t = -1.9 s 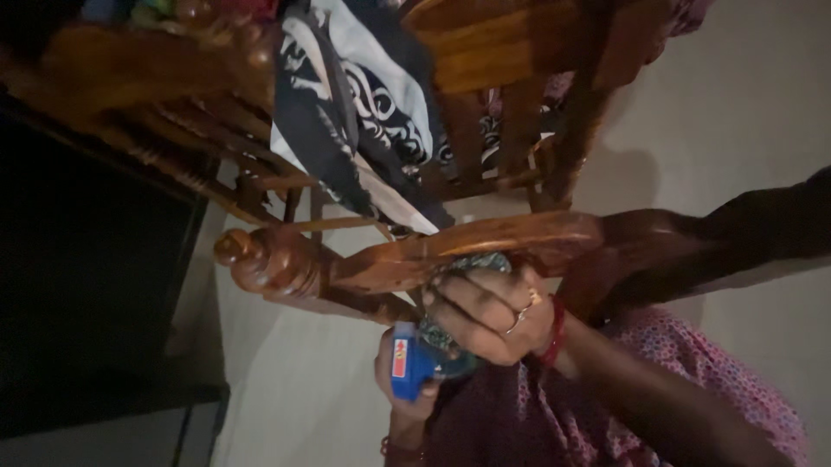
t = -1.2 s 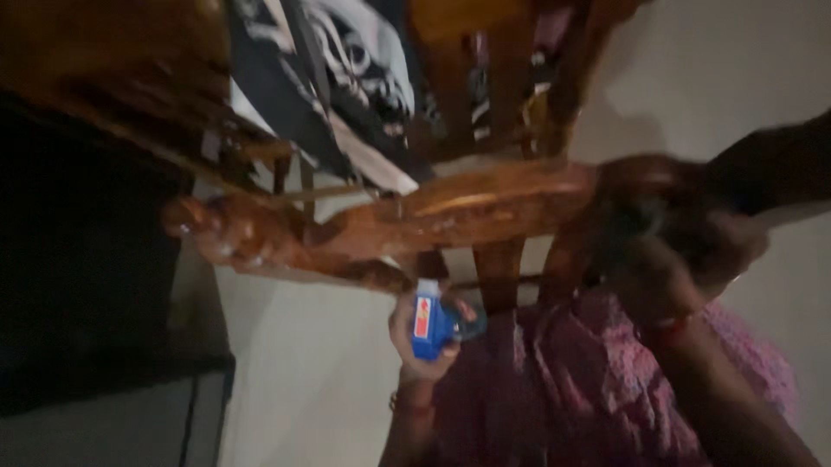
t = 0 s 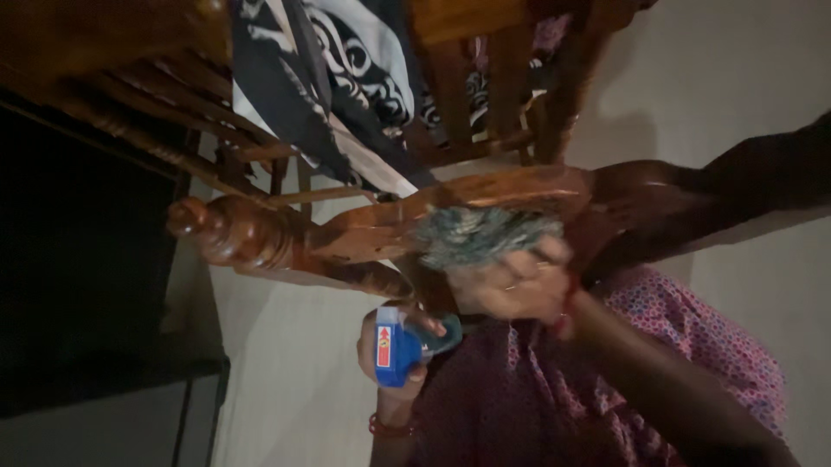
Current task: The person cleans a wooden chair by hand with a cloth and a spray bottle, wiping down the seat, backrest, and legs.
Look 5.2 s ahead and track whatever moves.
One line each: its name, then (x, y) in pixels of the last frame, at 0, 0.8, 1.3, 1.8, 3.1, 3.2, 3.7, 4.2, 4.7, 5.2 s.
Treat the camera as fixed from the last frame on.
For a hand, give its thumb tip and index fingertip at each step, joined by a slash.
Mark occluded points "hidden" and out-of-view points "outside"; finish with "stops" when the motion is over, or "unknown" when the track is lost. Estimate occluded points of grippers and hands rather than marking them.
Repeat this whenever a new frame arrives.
green patterned cloth: (480, 236) (498, 218) (581, 228) (539, 213) (611, 187) (632, 189) (477, 211) (621, 215) (616, 241) (609, 235)
spray bottle with blue head: (404, 346) (438, 339) (478, 329) (474, 329) (467, 324) (471, 330) (458, 330) (402, 329) (396, 331) (383, 329)
left hand: (423, 367)/(403, 304) (460, 366)/(439, 301) (499, 357)/(479, 289) (488, 342)/(470, 287) (488, 349)/(471, 288) (492, 350)/(474, 289) (484, 348)/(460, 295) (418, 334)/(396, 303) (415, 336)/(395, 320) (400, 336)/(380, 324)
right hand: (459, 259)/(466, 257) (492, 242)/(492, 232) (555, 245)/(595, 206) (547, 170)/(557, 159) (604, 217)/(640, 177) (598, 226)/(623, 190) (475, 242)/(455, 228) (567, 225)/(574, 216) (558, 248)/(570, 226) (563, 249)/(564, 229)

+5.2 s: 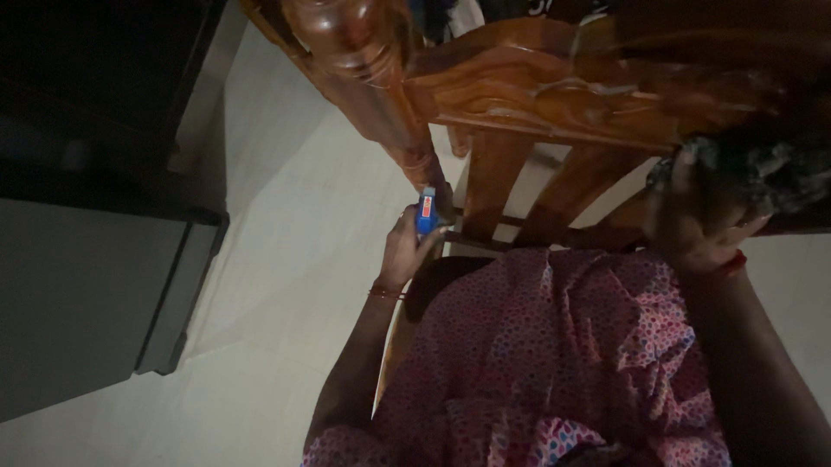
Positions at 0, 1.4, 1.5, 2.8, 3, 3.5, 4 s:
green patterned cloth: (747, 175) (732, 179) (743, 175) (709, 161) (661, 184) (708, 154) (604, 95)
spray bottle with blue head: (427, 217) (442, 245) (442, 252) stops
left hand: (443, 228)/(425, 212) (451, 258)/(439, 221) (453, 259)/(444, 227) (680, 242)/(701, 111) (643, 206)/(660, 133) (604, 199)/(622, 154) (538, 140)/(537, 114)
right hand: (673, 181)/(694, 153) (667, 192)/(671, 161) (670, 190)/(675, 156) (681, 209)/(724, 179) (667, 220)/(714, 170) (769, 158)/(796, 151) (568, 143)/(581, 122)

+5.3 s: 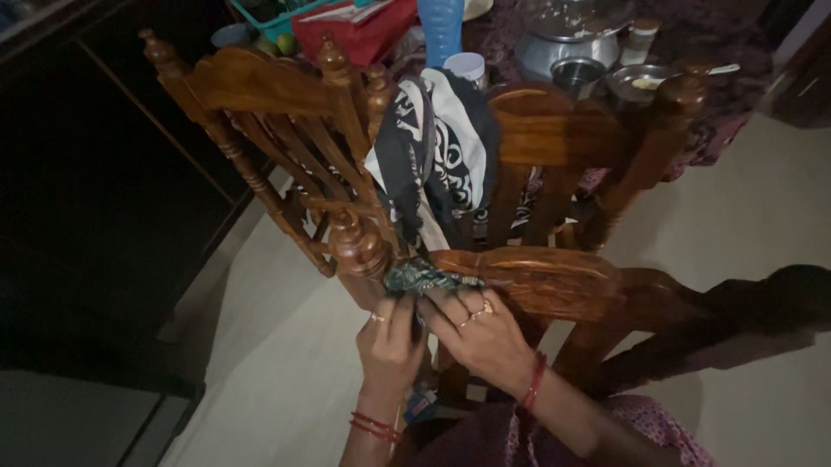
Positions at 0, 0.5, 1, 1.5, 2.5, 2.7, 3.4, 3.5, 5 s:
green patterned cloth: (422, 279) (571, 301) (455, 284) (468, 275) (430, 268) (417, 269) (376, 282) (357, 256) (379, 251)
left hand: (426, 317)/(415, 295) (553, 319)/(553, 300) (443, 294)/(442, 257) (448, 300)/(452, 273) (380, 337)/(379, 331) (445, 354)/(431, 336) (331, 292)/(314, 270) (344, 280)/(318, 248) (392, 274)/(354, 233)
right hand: (450, 327)/(433, 305) (595, 326)/(589, 315) (461, 283)/(471, 274) (484, 311)/(476, 269) (401, 314)/(406, 265) (410, 311)/(407, 278) (425, 278)/(429, 241) (387, 279)/(387, 238) (362, 295)/(375, 239)

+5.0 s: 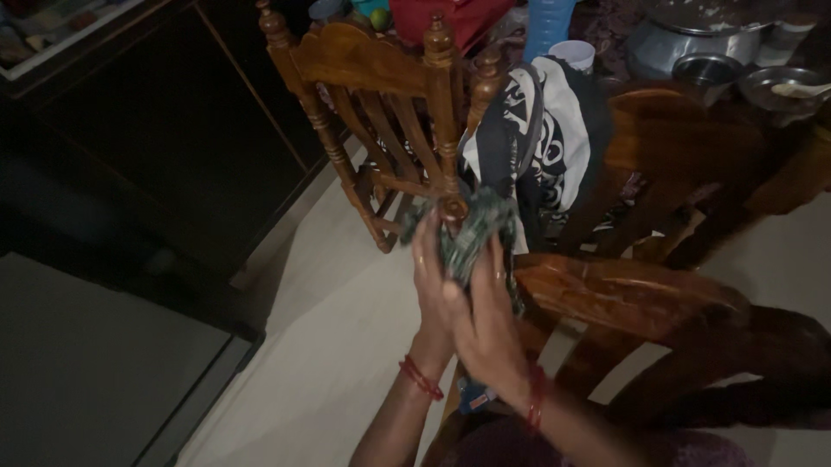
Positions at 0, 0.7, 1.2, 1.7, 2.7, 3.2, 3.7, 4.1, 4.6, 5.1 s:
green patterned cloth: (467, 236) (452, 236) (471, 277) (458, 279) (465, 290) (466, 290) (470, 238) (485, 260) (474, 319) (469, 290)
left hand: (476, 261)/(440, 214) (400, 208)/(451, 202) (459, 308)/(422, 241) (437, 208)/(502, 196) (467, 272)/(460, 210) (457, 256)/(467, 219) (480, 302)/(426, 259) (417, 236)/(458, 222) (436, 282)/(452, 268) (417, 265)/(439, 218)
right hand: (451, 280)/(466, 223) (420, 255)/(471, 214) (439, 353)/(458, 314) (493, 338)/(499, 303) (481, 340)/(495, 300) (482, 344)/(498, 304) (457, 270)/(461, 216) (405, 326)/(455, 252) (445, 353)/(452, 320) (444, 321)/(447, 301)

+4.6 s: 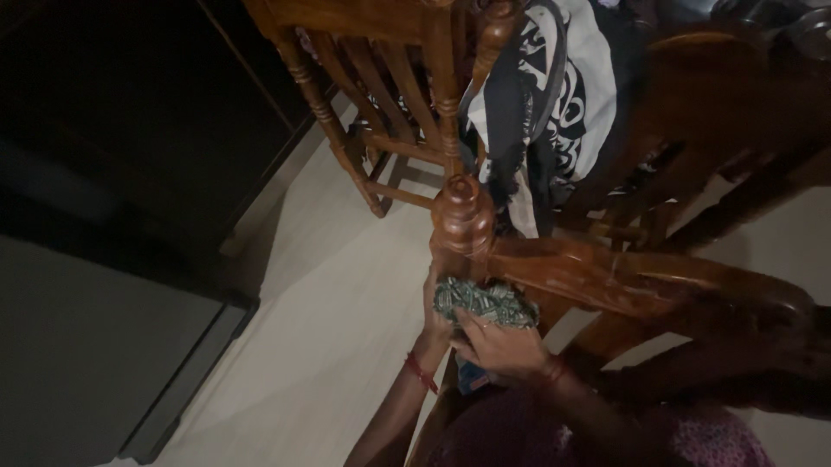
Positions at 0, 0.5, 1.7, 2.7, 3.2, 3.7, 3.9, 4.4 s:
green patterned cloth: (483, 302) (481, 279) (491, 269) (443, 294) (451, 287) (464, 311) (467, 307) (471, 314)
left hand: (441, 262)/(458, 246) (422, 256)/(445, 195) (435, 238)/(450, 182) (375, 256)/(410, 232) (383, 249)/(414, 215) (410, 269)/(434, 249) (390, 246)/(419, 210) (412, 266)/(411, 202)
right hand: (452, 341)/(460, 306) (452, 312)/(455, 290) (483, 324)/(500, 266) (465, 321)/(471, 318) (468, 327)/(480, 304) (475, 344)/(476, 327) (466, 347)/(478, 328) (469, 348)/(477, 341)

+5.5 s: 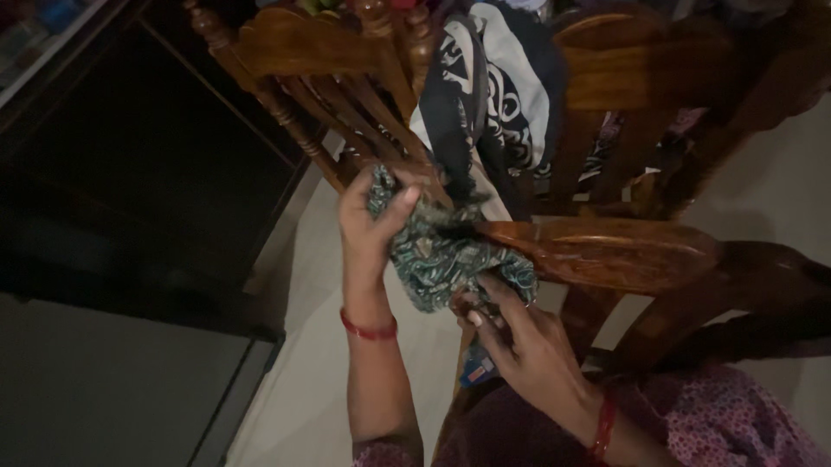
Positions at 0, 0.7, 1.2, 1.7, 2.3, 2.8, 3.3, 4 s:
green patterned cloth: (444, 253) (429, 270) (448, 263) (430, 269) (451, 249) (500, 264) (512, 255) (525, 275)
left hand: (414, 190)/(408, 183) (394, 227)/(422, 189) (414, 189)/(381, 185) (390, 227)/(408, 209) (402, 185)/(383, 176) (518, 235)/(483, 192) (552, 192)/(539, 183) (506, 241)/(471, 196)
right hand: (477, 319)/(481, 273) (482, 339)/(477, 298) (489, 337)/(491, 293) (489, 343)/(491, 301) (491, 343)/(487, 300) (548, 325)/(559, 298) (558, 321)/(570, 298) (566, 321)/(573, 298)

